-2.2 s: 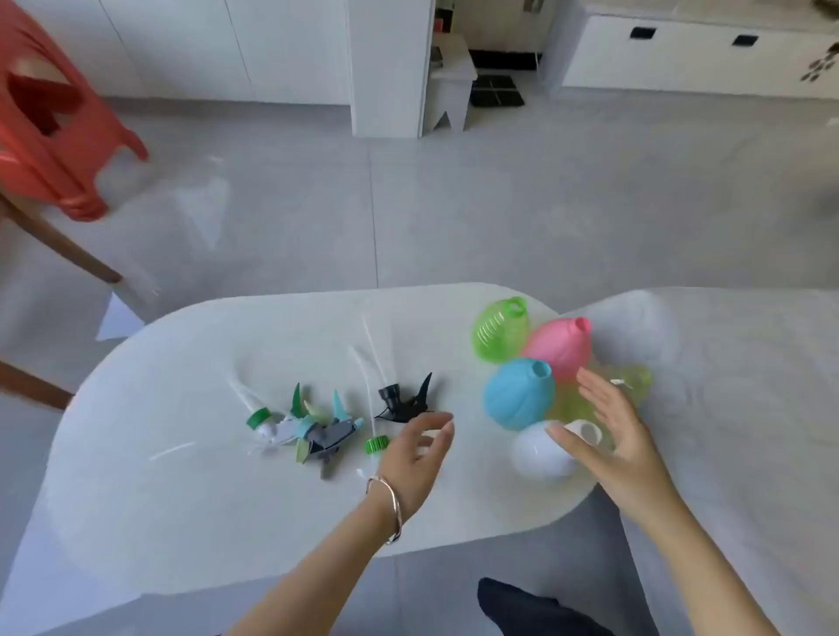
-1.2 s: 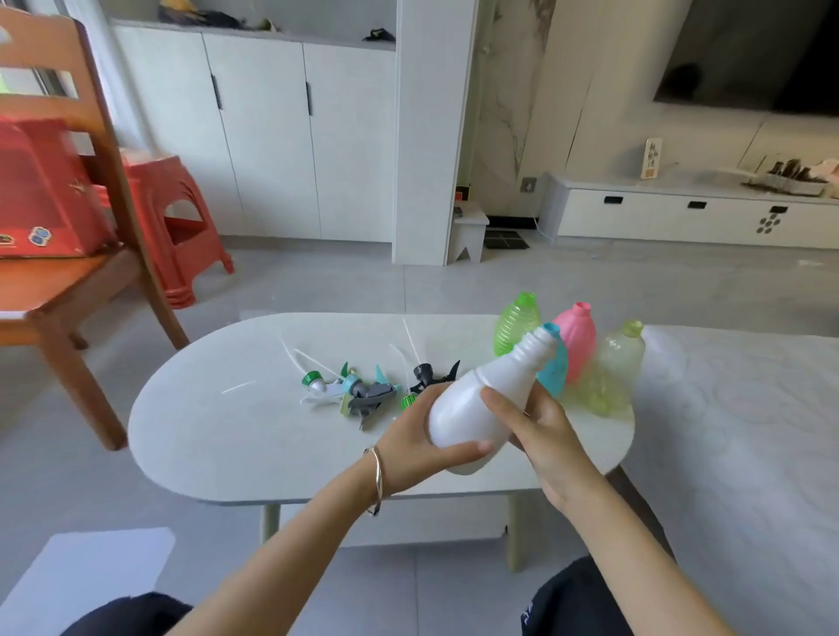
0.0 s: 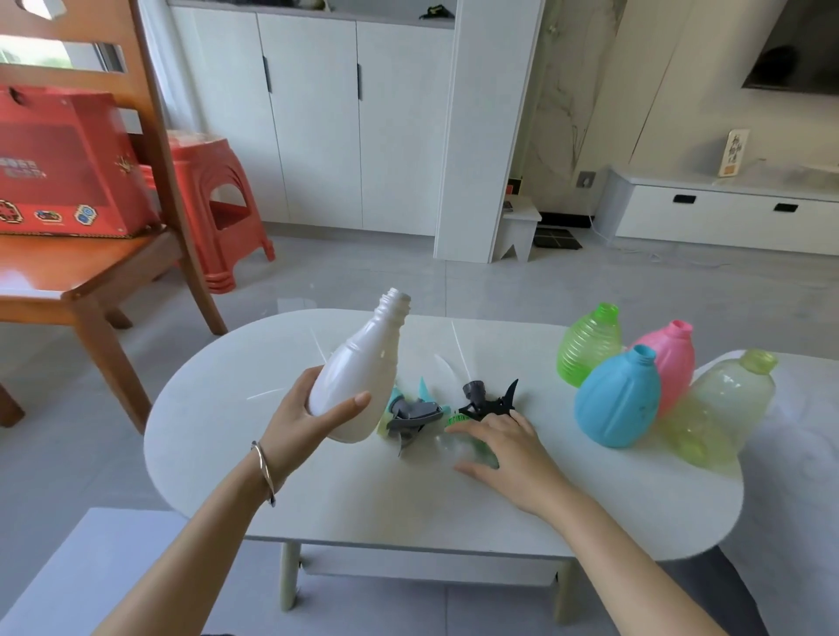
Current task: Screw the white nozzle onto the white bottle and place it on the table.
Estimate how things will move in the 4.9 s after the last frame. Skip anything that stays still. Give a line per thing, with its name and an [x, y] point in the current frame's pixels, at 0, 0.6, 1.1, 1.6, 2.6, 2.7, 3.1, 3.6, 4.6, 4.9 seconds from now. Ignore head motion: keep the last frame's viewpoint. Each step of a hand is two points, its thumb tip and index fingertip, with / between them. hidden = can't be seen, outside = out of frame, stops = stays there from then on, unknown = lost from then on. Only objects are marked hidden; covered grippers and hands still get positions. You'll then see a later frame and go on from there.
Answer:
white plastic bottle: [358, 371] [342, 389] [339, 395] [361, 413] [398, 408] [395, 399] [395, 406] [400, 400] [397, 410] [393, 422]
white spray nozzle with bright green collar: [464, 442] [605, 356] [594, 366] [608, 368] [535, 389] [531, 391] [527, 390] [531, 390] [536, 393] [528, 401]
left hand: [361, 400]/[346, 368] [345, 417]/[328, 372] [342, 425]/[322, 373] [347, 436]/[339, 380] [363, 395]/[373, 377] [379, 416]/[379, 372] [351, 374]/[374, 366] [343, 375]/[371, 376] [363, 408]/[375, 370] [376, 409]/[377, 391]
right hand: [451, 457]/[443, 421] [594, 343]/[589, 350] [575, 361]/[574, 360] [589, 370]/[593, 360] [501, 409]/[498, 391] [500, 410]/[496, 394] [497, 408]/[489, 393] [501, 402]/[495, 391] [506, 403]/[497, 393] [497, 413]/[490, 407]

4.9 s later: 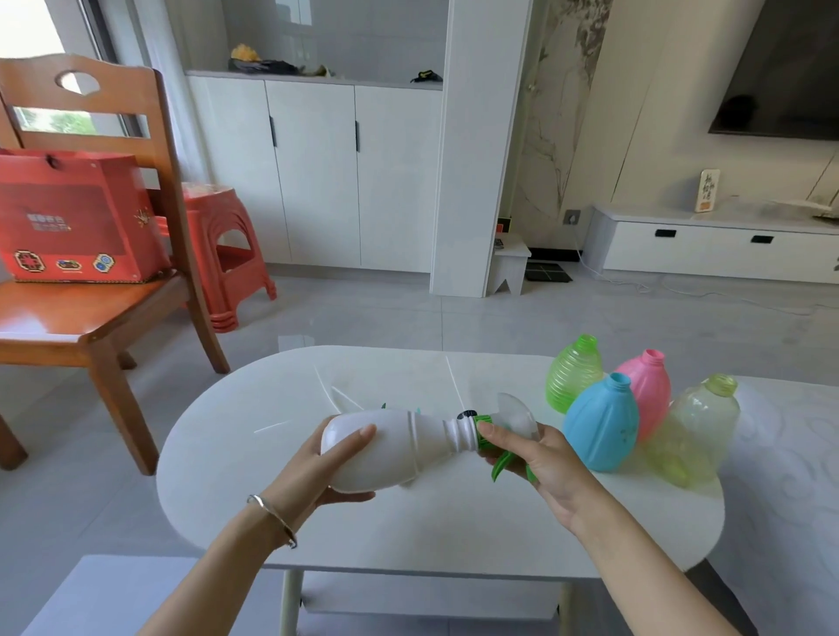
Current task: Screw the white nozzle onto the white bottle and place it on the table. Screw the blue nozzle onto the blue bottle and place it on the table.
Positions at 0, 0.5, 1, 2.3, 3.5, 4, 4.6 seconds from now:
white plastic bottle: [391, 447] [372, 454] [282, 380] [233, 353] stops
white spray nozzle with bright green collar: [511, 425] [487, 420] [328, 273] [232, 279] [221, 279] stops
left hand: [375, 434]/[376, 420] [346, 433]/[357, 429] [251, 385]/[271, 376] [223, 346]/[228, 329] [372, 376]/[346, 341] [487, 424]/[461, 380] [496, 431]/[475, 393]
right hand: [484, 436]/[479, 432] [462, 428]/[460, 422] [349, 332]/[379, 311] [234, 357]/[238, 324] [442, 355]/[448, 313] [588, 382]/[626, 352] [570, 415]/[612, 378]

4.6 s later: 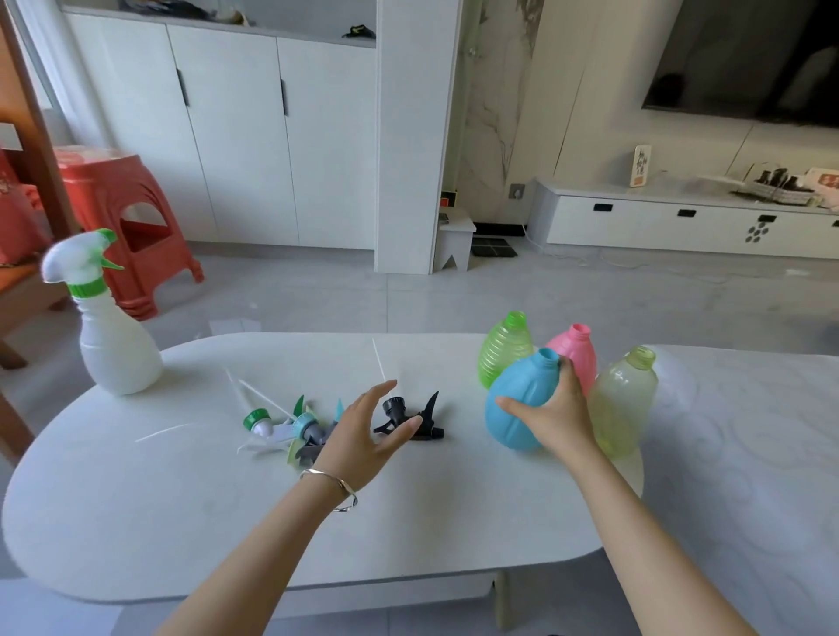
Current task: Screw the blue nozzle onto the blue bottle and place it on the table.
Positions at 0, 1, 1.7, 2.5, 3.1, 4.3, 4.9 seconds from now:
blue plastic bottle: [522, 400] [217, 390] [151, 404] [212, 419] [252, 428] [259, 420] [270, 429]
blue and gray spray nozzle: [316, 430] [316, 430] [308, 398] [384, 384] [355, 402] [364, 409] [369, 397]
left hand: [417, 420]/[397, 379] [196, 387]/[216, 372] [116, 405]/[153, 384] [179, 407]/[209, 391] [214, 397]/[251, 410] [232, 409]/[258, 399] [216, 394]/[272, 420]
right hand: [497, 396]/[540, 355] [322, 408]/[338, 372] [303, 410]/[309, 386] [380, 363]/[372, 374] [331, 403]/[328, 388] [337, 397]/[336, 394] [340, 391]/[346, 387]

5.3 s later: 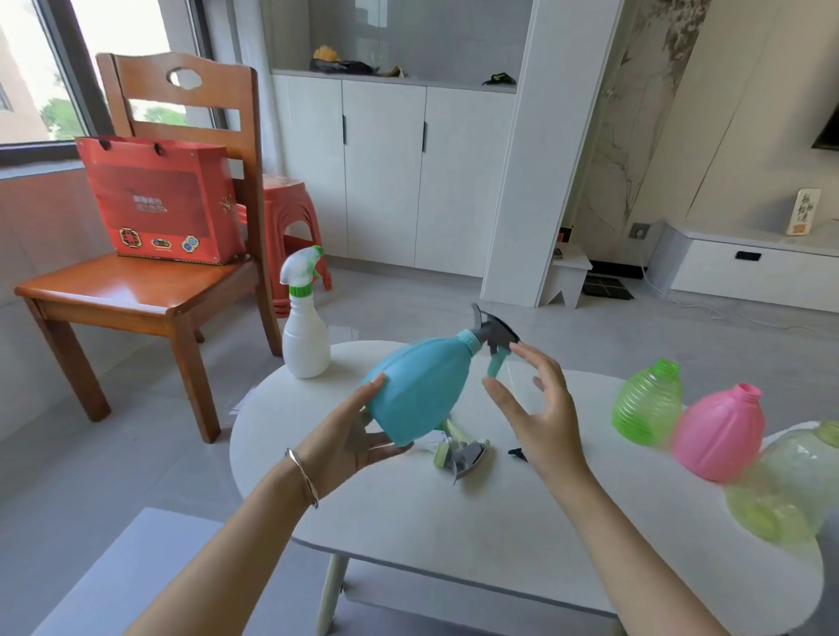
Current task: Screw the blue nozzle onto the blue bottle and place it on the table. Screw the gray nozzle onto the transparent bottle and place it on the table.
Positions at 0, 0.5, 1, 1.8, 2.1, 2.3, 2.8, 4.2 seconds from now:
blue plastic bottle: [418, 387] [358, 347] [345, 326] [354, 352] stops
blue and gray spray nozzle: [493, 334] [405, 283] [373, 265] [362, 290] stops
transparent yellowish bottle: [789, 485] [789, 485] [789, 485] [789, 485] [789, 485] [789, 485] [789, 485] [785, 446]
left hand: [388, 382]/[402, 377] [352, 374]/[340, 335] [295, 341]/[273, 329] [321, 344]/[296, 324] [320, 345]/[288, 325] [320, 349]/[285, 332] [418, 380]/[382, 355] [606, 464]/[568, 416]
right hand: [487, 381]/[505, 347] [350, 336]/[365, 332] [336, 336]/[344, 312] [343, 364]/[359, 326] [343, 361]/[360, 322] [350, 352]/[374, 310] [477, 399]/[495, 357] [740, 416]/[802, 409]

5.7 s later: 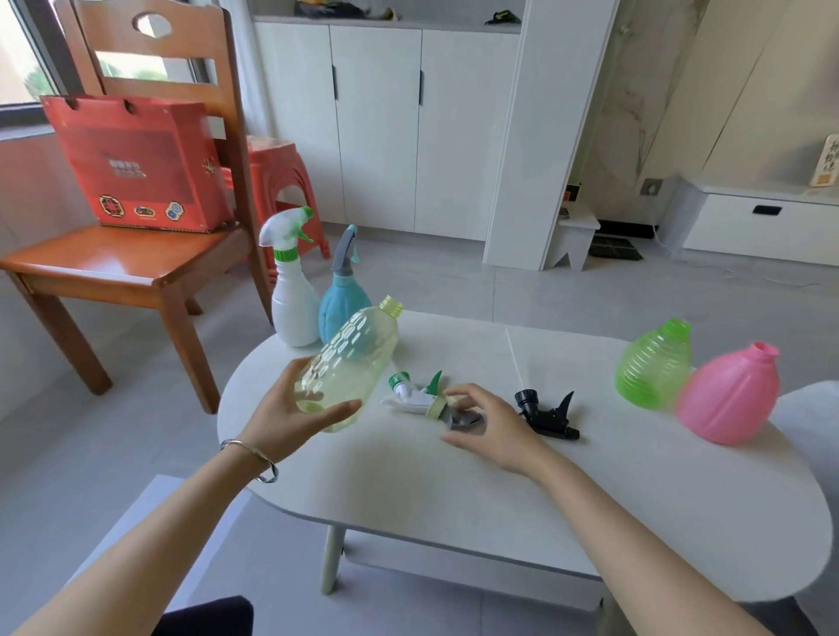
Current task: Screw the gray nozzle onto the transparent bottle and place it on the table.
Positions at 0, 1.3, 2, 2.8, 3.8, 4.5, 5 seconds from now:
transparent yellowish bottle: [347, 367] [357, 370] [426, 395] [432, 391] [425, 398] [430, 365] [462, 437]
gray spray nozzle with pale green collar: [458, 414] [577, 372] [541, 390] [542, 408] [538, 415] [530, 332] [523, 332]
left hand: [355, 402]/[329, 356] [362, 401]/[325, 364] [393, 386]/[395, 369] [402, 384]/[403, 348] [401, 377]/[401, 355] [424, 371]/[395, 345] [462, 410]/[478, 428]
right hand: [441, 435]/[442, 397] [559, 364]/[557, 352] [509, 400]/[507, 381] [512, 396]/[518, 413] [508, 397]/[512, 419] [506, 350]/[494, 366] [501, 332]/[479, 342]

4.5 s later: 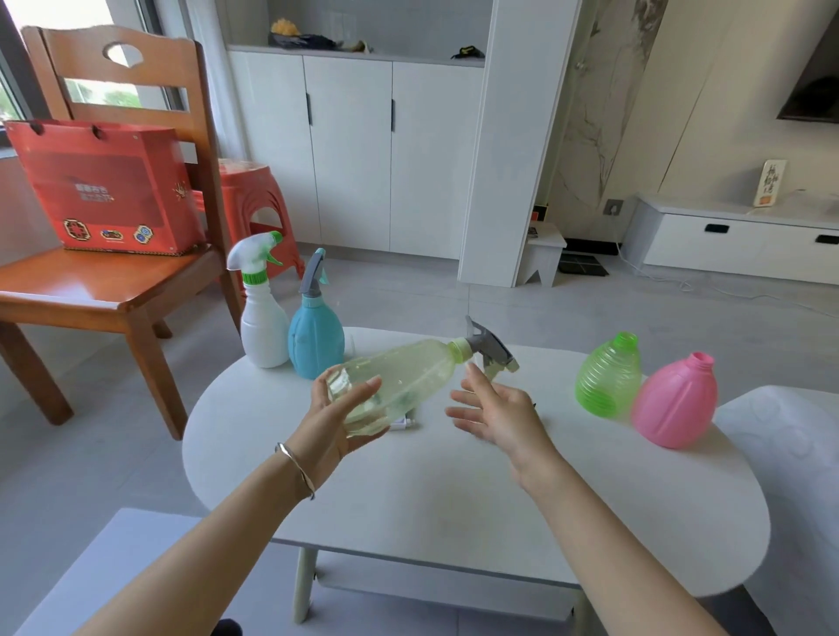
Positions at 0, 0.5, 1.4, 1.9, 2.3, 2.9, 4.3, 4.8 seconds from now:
transparent yellowish bottle: [393, 382] [422, 450] [246, 368] [211, 359] stops
gray spray nozzle with pale green collar: [488, 348] [478, 347] [249, 256] [206, 286] [219, 291] [210, 288] stops
left hand: [386, 388]/[361, 363] [419, 424]/[441, 441] [234, 361]/[253, 345] [206, 367]/[208, 339] [211, 369]/[205, 342] [221, 367]/[204, 337] [224, 368]/[197, 337] [267, 373]/[250, 348]
right hand: [465, 365]/[455, 381] [458, 348]/[439, 358] [250, 376]/[273, 342] [214, 383]/[231, 342] [216, 385]/[237, 347] [241, 285]/[254, 266] [241, 221]/[271, 222] [350, 268]/[349, 242]

